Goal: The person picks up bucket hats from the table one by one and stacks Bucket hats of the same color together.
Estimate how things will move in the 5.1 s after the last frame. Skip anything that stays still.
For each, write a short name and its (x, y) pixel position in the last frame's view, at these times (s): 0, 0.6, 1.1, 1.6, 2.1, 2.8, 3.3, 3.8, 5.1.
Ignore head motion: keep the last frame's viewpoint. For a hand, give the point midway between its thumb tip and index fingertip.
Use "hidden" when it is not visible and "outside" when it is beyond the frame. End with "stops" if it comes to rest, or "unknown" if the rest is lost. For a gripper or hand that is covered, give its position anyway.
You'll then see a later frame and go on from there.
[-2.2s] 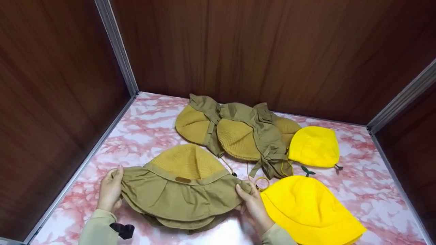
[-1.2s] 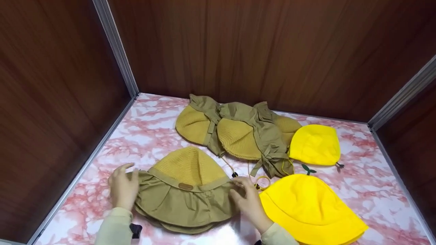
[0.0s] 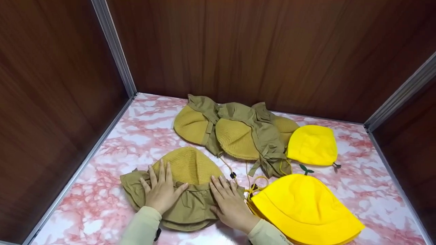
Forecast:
olive knit bucket hat with bow: (252, 139) (252, 139) (252, 139) (252, 139) (252, 139) (252, 139) (252, 138) (252, 137) (245, 145)
right hand: (214, 192) (213, 193) (213, 194) (212, 194) (220, 180) (257, 159) (263, 154) (262, 150) (247, 162)

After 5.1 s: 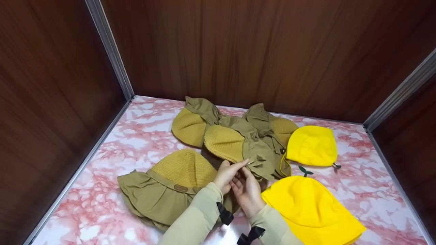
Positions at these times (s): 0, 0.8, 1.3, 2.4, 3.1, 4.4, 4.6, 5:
olive knit bucket hat with bow: (243, 147) (241, 148) (247, 155) (259, 145) (258, 145) (234, 147) (232, 148) (231, 151)
left hand: (246, 159) (238, 155) (232, 160) (230, 146) (238, 149) (202, 149) (200, 151) (190, 150)
right hand: (245, 164) (260, 160) (275, 147) (279, 150) (271, 152) (279, 153) stops

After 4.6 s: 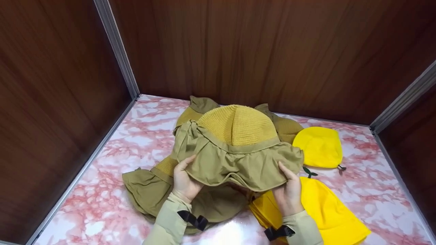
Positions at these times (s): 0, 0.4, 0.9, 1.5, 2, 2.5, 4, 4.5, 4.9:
olive knit bucket hat with bow: (236, 147) (235, 150) (227, 159) (212, 168) (202, 175) (187, 183) (184, 187) stops
left hand: (204, 150) (194, 148) (180, 150) (166, 155) (154, 159) (140, 168) (163, 154) (201, 170) (203, 172)
right hand: (283, 155) (285, 157) (278, 159) (264, 165) (253, 171) (238, 183) (226, 176) (216, 190) (217, 191)

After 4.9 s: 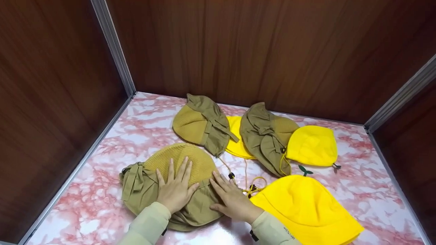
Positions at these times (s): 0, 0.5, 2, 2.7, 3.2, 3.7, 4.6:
right hand: (214, 189) (213, 193) (314, 148) (305, 155) (310, 152) stops

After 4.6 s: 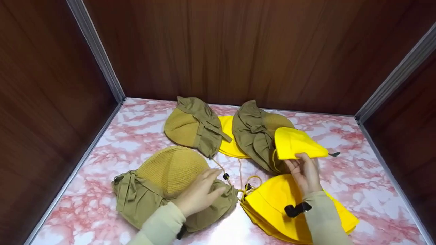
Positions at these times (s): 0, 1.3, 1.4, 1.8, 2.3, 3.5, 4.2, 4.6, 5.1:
yellow bucket hat with green sprout: (298, 145) (263, 162) (261, 162) (258, 164) (250, 151) (255, 157) (260, 161) (269, 166) (281, 174)
left hand: (227, 175) (252, 156) (250, 155) (245, 157) (246, 162) (250, 164) (255, 171) (253, 169) (251, 167)
right hand: (300, 147) (271, 174) (271, 175) (276, 177) (285, 167) (286, 169) (290, 171) (299, 172) (314, 180)

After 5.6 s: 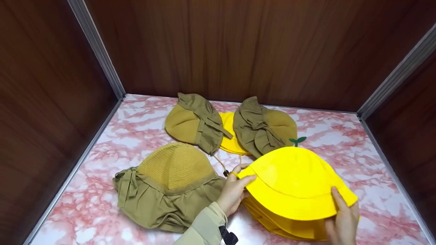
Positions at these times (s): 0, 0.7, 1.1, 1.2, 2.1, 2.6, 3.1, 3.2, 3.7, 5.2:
yellow bucket hat with green sprout: (296, 182) (309, 200) (303, 203) stops
left hand: (260, 169) (269, 187) (265, 190) (264, 190) (261, 190) (255, 186) (251, 181) (251, 179) (249, 167) (241, 165)
right hand: (342, 182) (352, 199) (344, 200) (344, 200) (341, 201) (340, 200) (328, 180) (326, 173) (294, 162) (274, 148)

